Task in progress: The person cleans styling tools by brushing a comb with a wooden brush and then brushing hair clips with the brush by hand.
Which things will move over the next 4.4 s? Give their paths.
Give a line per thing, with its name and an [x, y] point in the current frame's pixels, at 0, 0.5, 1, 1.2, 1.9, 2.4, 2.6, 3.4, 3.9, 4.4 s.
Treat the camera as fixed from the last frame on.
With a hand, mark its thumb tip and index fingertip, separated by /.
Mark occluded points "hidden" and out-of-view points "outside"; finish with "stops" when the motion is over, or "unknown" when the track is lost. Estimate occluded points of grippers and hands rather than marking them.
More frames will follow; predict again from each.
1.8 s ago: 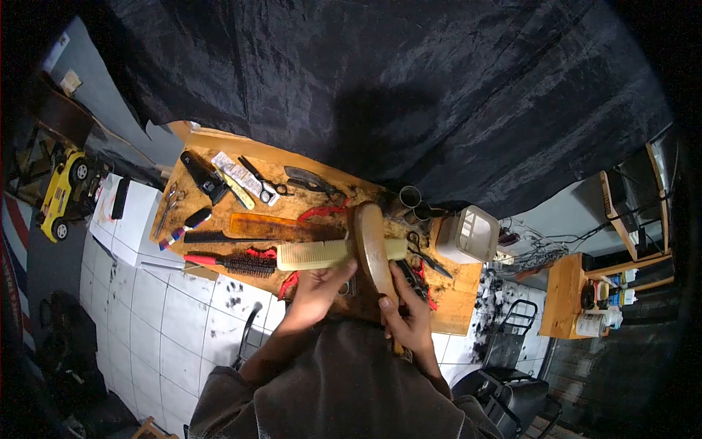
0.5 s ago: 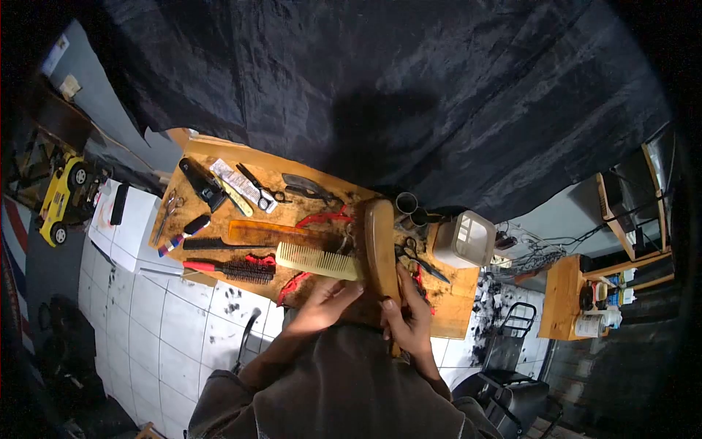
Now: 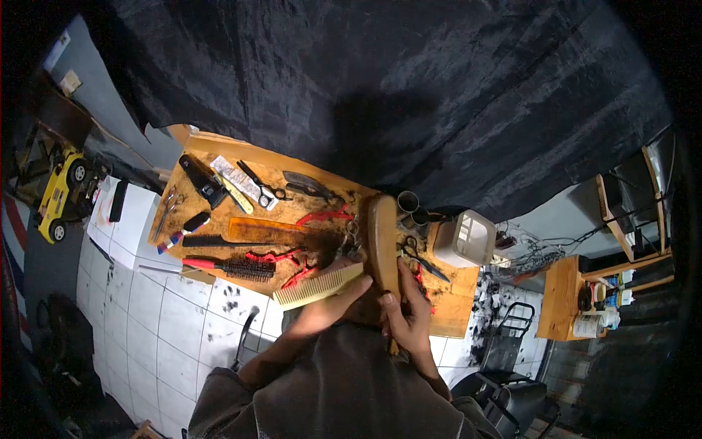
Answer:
wooden brush: [386, 261] [389, 257] [386, 259] [412, 249] [439, 256] [471, 270] [481, 284] [517, 274] [504, 254] [499, 251]
cream-colored comb: [328, 284] [329, 289] [320, 281] [336, 283] [341, 278] [371, 297] [396, 292] [464, 233] [477, 214] [470, 222]
left hand: [362, 280]/[361, 268] [368, 285]/[364, 267] [352, 276]/[356, 266] [364, 283]/[370, 264] [365, 278]/[377, 260] [399, 305]/[409, 290] [415, 298]/[423, 277] [485, 286]/[487, 232] [497, 227]/[498, 211] [485, 228]/[481, 209]
right hand: [387, 295]/[400, 261] [390, 292]/[400, 261] [393, 293]/[404, 260] [409, 286]/[421, 254] [431, 292]/[448, 262] [436, 300]/[478, 272] [446, 311]/[481, 290] [501, 276]/[517, 274] [486, 263]/[499, 258] [481, 262]/[497, 258]

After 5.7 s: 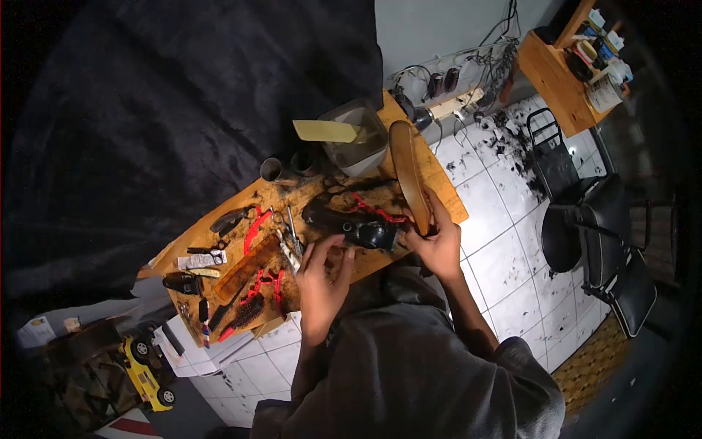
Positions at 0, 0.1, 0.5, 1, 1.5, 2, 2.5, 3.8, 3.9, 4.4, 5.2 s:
wooden brush: [410, 184] [410, 183] [410, 183] [433, 188] [312, 226] [254, 283] [250, 297] [268, 271] [283, 245] [270, 267] [289, 234]
red hair clip: [380, 212] [380, 212] [379, 209] [388, 214] [278, 286] [248, 270] [254, 268] [241, 281] [243, 277] [245, 277] [234, 268]
left hand: [347, 251]/[340, 238] [355, 250]/[347, 236] [364, 244]/[357, 229] [352, 248]/[337, 216] [273, 289]/[263, 271] [242, 290]/[230, 283] [245, 287]/[232, 279] [240, 287]/[225, 281] [238, 288]/[222, 281] [242, 286]/[227, 279] [231, 283]/[225, 275]
right hand: [408, 229]/[426, 187] [407, 226]/[426, 186] [409, 225]/[427, 183] [420, 231]/[460, 174] [316, 276]/[329, 221] [276, 316]/[275, 287] [269, 324]/[269, 295] [282, 298]/[284, 268] [294, 274]/[303, 248] [287, 294]/[289, 266] [300, 269]/[310, 239]

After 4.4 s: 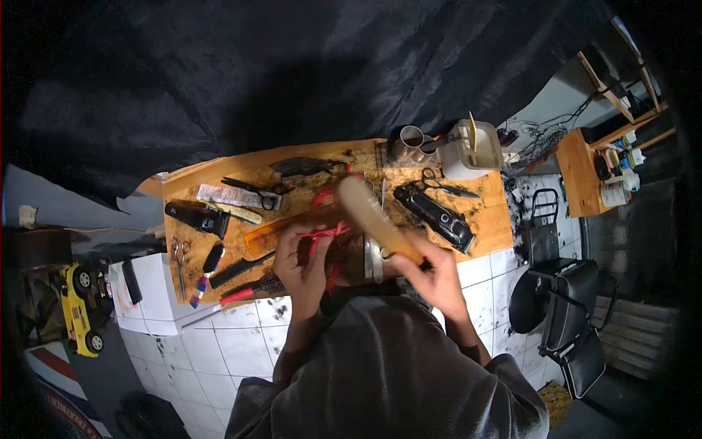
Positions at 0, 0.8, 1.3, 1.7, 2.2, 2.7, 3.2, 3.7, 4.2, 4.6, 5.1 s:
wooden brush: [382, 227] [418, 202] [396, 214] [348, 259] [382, 221] [433, 195] [410, 205] [355, 246] [351, 255] [407, 201] [388, 210]
red hair clip: [335, 230] [334, 214] [340, 226] [352, 220] [335, 226] [349, 214] [354, 226] [357, 217] [349, 219] [336, 230] [335, 233]
left hand: [326, 239]/[309, 226] [324, 231]/[313, 219] [333, 242]/[321, 226] [335, 241]/[331, 227] [335, 236]/[328, 226] [339, 234]/[324, 222] [343, 246]/[322, 233] [333, 242]/[319, 233] [326, 236]/[306, 222] [328, 235]/[312, 225] [331, 239]/[313, 223]
right hand: [395, 261]/[402, 233] [423, 239]/[431, 214] [406, 246]/[415, 221] [375, 286]/[373, 254] [397, 262]/[399, 229] [433, 231]/[442, 207] [417, 238]/[427, 215] [379, 280]/[381, 248] [370, 285]/[373, 251] [409, 236]/[419, 210] [398, 241]/[408, 217]

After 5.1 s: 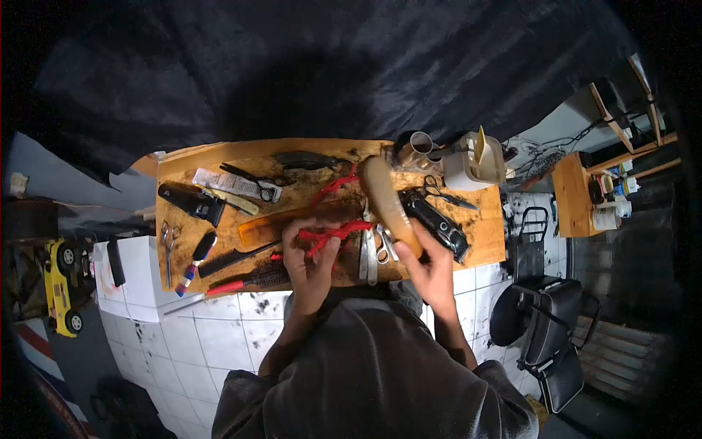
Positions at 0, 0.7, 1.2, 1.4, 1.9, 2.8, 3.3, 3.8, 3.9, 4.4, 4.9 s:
wooden brush: [392, 213] [411, 217] [362, 236] [389, 229] [375, 242] [376, 225] [404, 211] [406, 211] [413, 207] [359, 243] [375, 237]
red hair clip: [338, 232] [317, 229] [312, 214] [316, 219] [293, 211] [324, 223] [322, 214] [320, 216] [323, 215] [365, 226] [327, 233]
left hand: [334, 237]/[317, 219] [313, 232]/[301, 217] [317, 227]/[315, 210] [311, 222]/[310, 204] [287, 221]/[282, 200] [336, 230]/[332, 218] [315, 225]/[308, 209] [308, 224]/[279, 200] [310, 223]/[290, 196] [339, 234]/[323, 204] [349, 231]/[328, 206]
right hand: [399, 245]/[410, 222] [416, 247]/[427, 231] [385, 274]/[385, 237] [402, 265]/[405, 230] [392, 276]/[393, 244] [393, 264]/[398, 226] [408, 248]/[418, 214] [412, 245]/[424, 214] [416, 242]/[428, 212] [379, 276]/[382, 244] [388, 274]/[392, 237]

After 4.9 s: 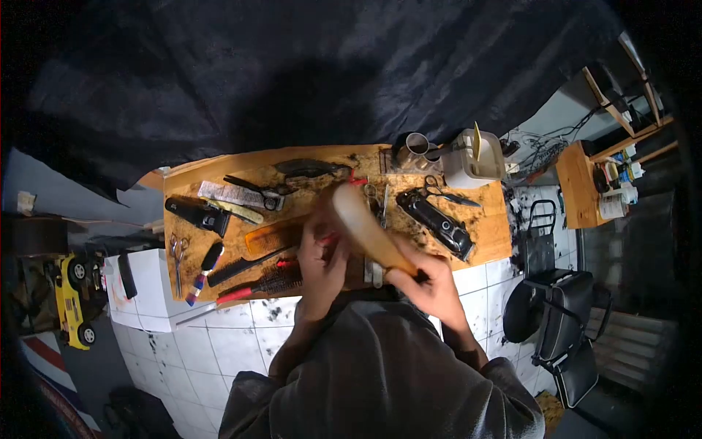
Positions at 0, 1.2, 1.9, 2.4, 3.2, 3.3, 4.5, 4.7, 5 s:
wooden brush: [374, 239] [388, 227] [373, 237] [418, 208] [374, 238] [359, 250] [379, 246] [397, 227] [405, 220]
red hair clip: [328, 238] [336, 226] [333, 230] [345, 228] [337, 241] [365, 227] [339, 240] [346, 236] [348, 214]
left hand: [349, 235]/[328, 211] [336, 232]/[321, 211] [340, 236]/[327, 220] [327, 236]/[312, 217] [341, 241]/[330, 227] [338, 241]/[327, 228] [342, 245]/[339, 235] [337, 246]/[338, 235] [344, 239]/[341, 226]
right hand: [389, 276]/[391, 239] [401, 268]/[404, 234] [388, 272]/[394, 236] [422, 242]/[432, 211] [395, 274]/[399, 239] [384, 285]/[385, 250] [397, 280]/[396, 247] [408, 261]/[414, 229] [413, 257]/[421, 227]

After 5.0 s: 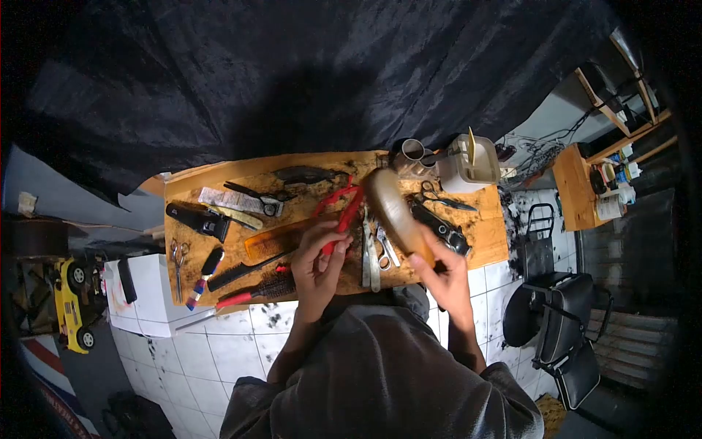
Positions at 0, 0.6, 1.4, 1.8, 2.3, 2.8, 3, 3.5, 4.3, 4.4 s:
wooden brush: [401, 224] [414, 217] [380, 258] [425, 211] [413, 218] [384, 237] [423, 208] [394, 230] [428, 206] [421, 205]
red hair clip: [346, 218] [357, 227] [367, 217] [380, 236] [370, 244] [353, 252] [355, 226] [357, 244] [390, 257] [398, 264]
left hand: [342, 243]/[339, 230] [344, 252]/[344, 243] [354, 257]/[351, 238] [370, 263]/[369, 243] [369, 263]/[362, 246] [359, 255]/[334, 230] [354, 251]/[354, 241] [345, 248]/[363, 255] [368, 261]/[381, 266] [379, 271]/[388, 269]
right hand: [410, 260]/[417, 230] [420, 250]/[429, 221] [399, 286]/[398, 254] [427, 242]/[439, 214] [421, 245]/[430, 217] [398, 267]/[404, 235] [423, 241]/[433, 215] [408, 254]/[414, 226] [420, 242]/[431, 216] [410, 247]/[423, 217]

